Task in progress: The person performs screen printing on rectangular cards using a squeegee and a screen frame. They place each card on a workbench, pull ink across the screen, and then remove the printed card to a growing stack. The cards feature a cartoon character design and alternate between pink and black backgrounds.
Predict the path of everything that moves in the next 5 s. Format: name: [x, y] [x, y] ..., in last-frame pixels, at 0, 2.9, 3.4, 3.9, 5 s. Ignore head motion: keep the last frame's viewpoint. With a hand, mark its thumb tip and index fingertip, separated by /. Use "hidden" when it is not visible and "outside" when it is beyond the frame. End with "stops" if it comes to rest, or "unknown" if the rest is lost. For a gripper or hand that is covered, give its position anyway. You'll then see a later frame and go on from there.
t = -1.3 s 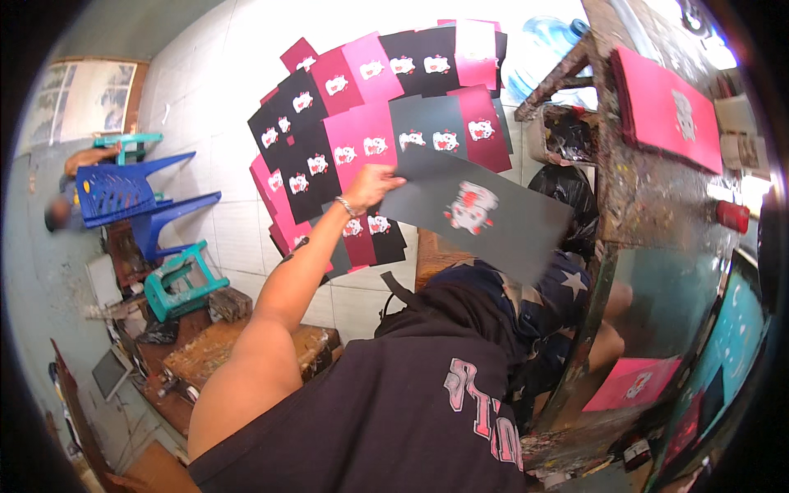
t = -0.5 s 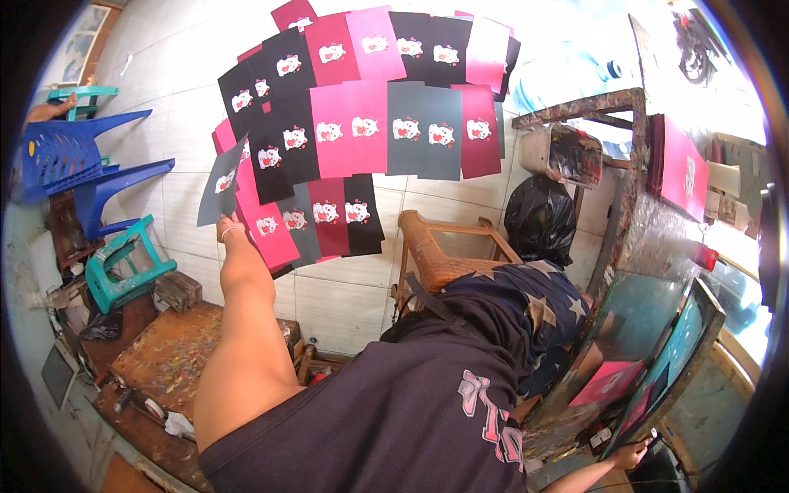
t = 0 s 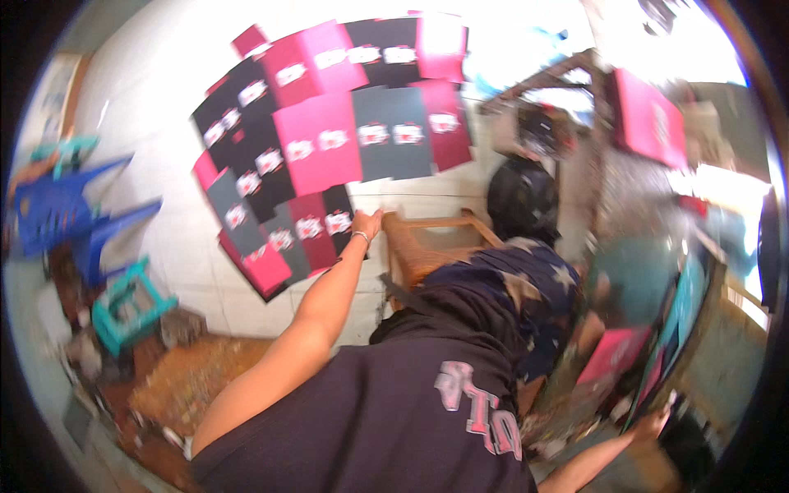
pink card with cartoon hamster: [614, 355] [616, 365] [613, 386] stops
wooden screen printing frame with teal mesh: [672, 327] hidden [693, 358] [640, 342] [629, 325]
wooden squeegee: hidden hidden hidden [602, 378] [608, 360]
clear plastic registration sheet: hidden [595, 360] [596, 398] [589, 446] [589, 446]
left hand: [376, 209]/[362, 208] [581, 328]/[608, 326] [603, 411]/[600, 397] [599, 333]/[616, 330] [586, 328]/[600, 322]

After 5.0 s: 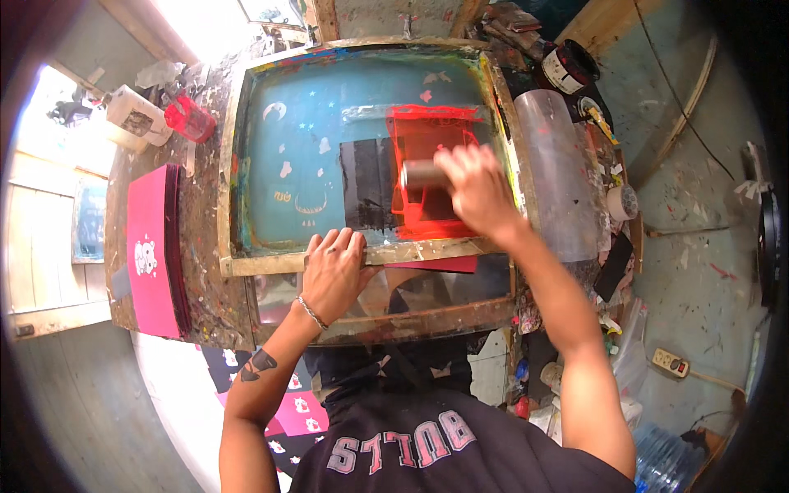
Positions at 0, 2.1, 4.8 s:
pink card with cartoon hamster: [435, 265] [281, 415] hidden
black card with cartoon hamster: hidden [464, 140] [433, 170]
left hand: [374, 267]/[359, 249] [309, 436]/[307, 436] [386, 261]/[380, 195]

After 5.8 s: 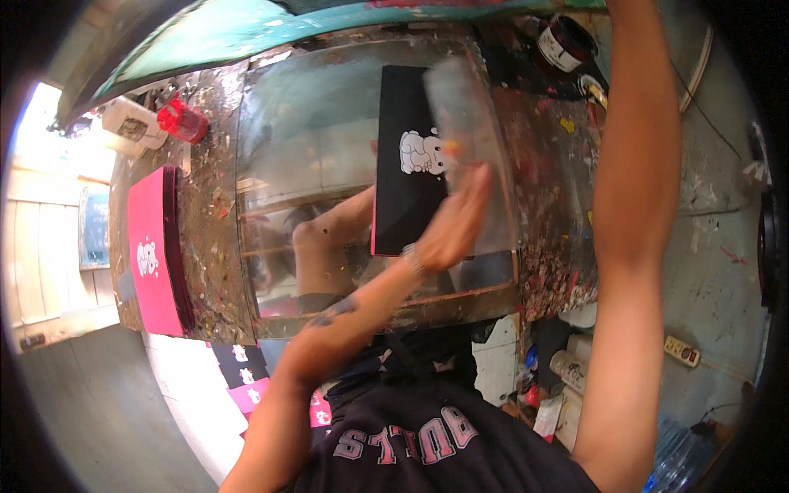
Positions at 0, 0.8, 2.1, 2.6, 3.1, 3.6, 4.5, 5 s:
black card with cartoon hamster: [417, 157] [417, 157] [417, 157] [417, 157] [417, 157] [417, 157] [368, 227] [305, 334]
wooden screen printing frame with teal mesh: [284, 20] [364, 139] [355, 139] [360, 134] [358, 136] [366, 137] hidden hidden
wooden squeegee: hidden [432, 161] [421, 107] [427, 87] [423, 82] [435, 204] hidden hidden
clear plastic registration sheet: [471, 148] [561, 149] [561, 149] [561, 149] [561, 149] [561, 149] [561, 149] hidden
left hand: [476, 180]/[480, 168] [365, 254]/[347, 233] [365, 258]/[346, 239] [365, 255]/[347, 236] [364, 258]/[347, 237] [364, 254]/[345, 236] [346, 313]/[331, 280] [267, 383]/[274, 389]

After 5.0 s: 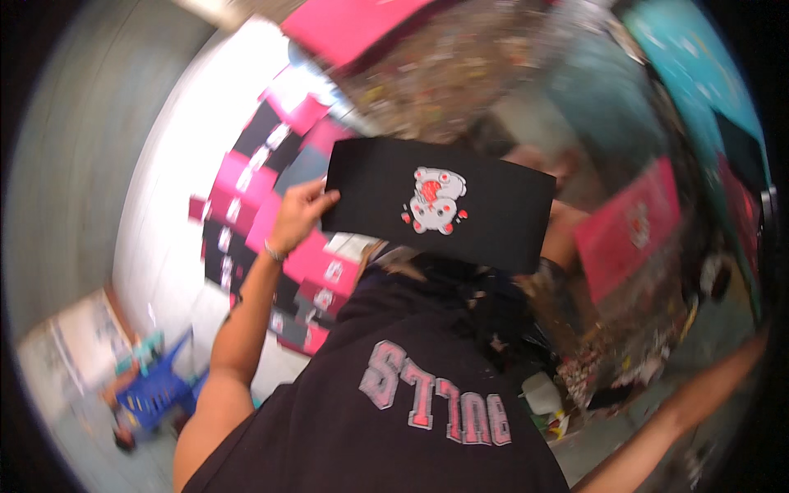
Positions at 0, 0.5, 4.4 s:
black card with cartoon hamster: [436, 202] [277, 267] hidden
wooden screen printing frame with teal mesh: hidden [711, 129] [736, 141]
left hand: [333, 194]/[327, 205] [281, 302]/[278, 300] [670, 300]/[665, 281]

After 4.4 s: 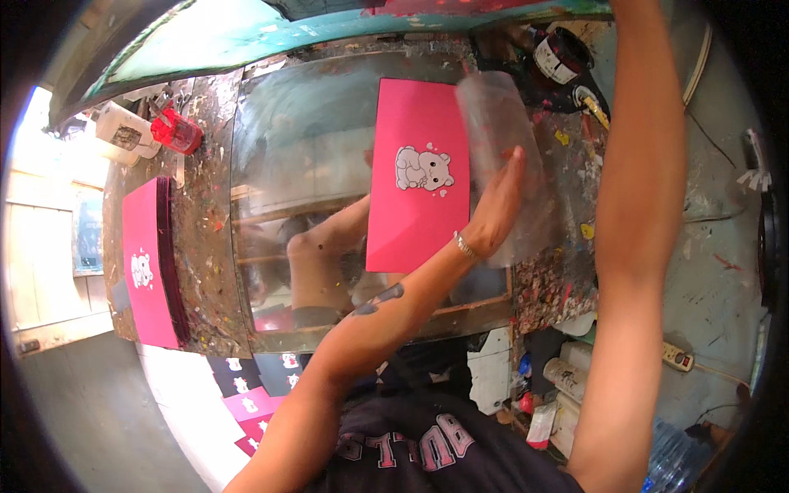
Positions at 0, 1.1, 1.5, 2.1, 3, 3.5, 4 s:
pink card with cartoon hamster: [420, 173] [420, 173] [420, 173] [420, 173] [367, 263] [301, 353] [317, 430]
wooden screen printing frame with teal mesh: [284, 27] [359, 157] [359, 151] [366, 154] [359, 60] hidden hidden
wooden squeegee: hidden [432, 207] [427, 110] [437, 228] hidden hidden hidden
clear plastic registration sheet: [503, 163] [560, 165] [560, 165] [560, 165] [560, 165] [560, 165] hidden
left hand: [526, 174]/[513, 155] [344, 276]/[328, 256] [344, 278]/[329, 256] [341, 276]/[326, 255] [321, 345]/[303, 324] [266, 395]/[266, 390] [344, 450]/[345, 451]

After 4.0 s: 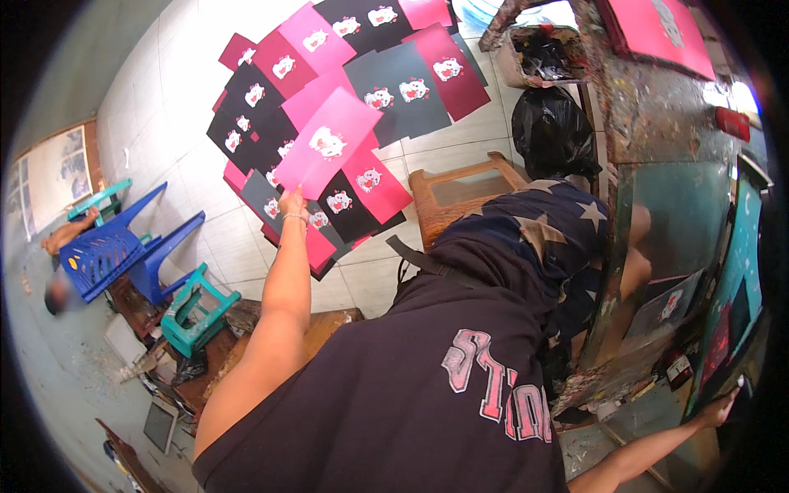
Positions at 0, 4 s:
left hand: [302, 181]/[300, 182] [634, 268]/[666, 263]

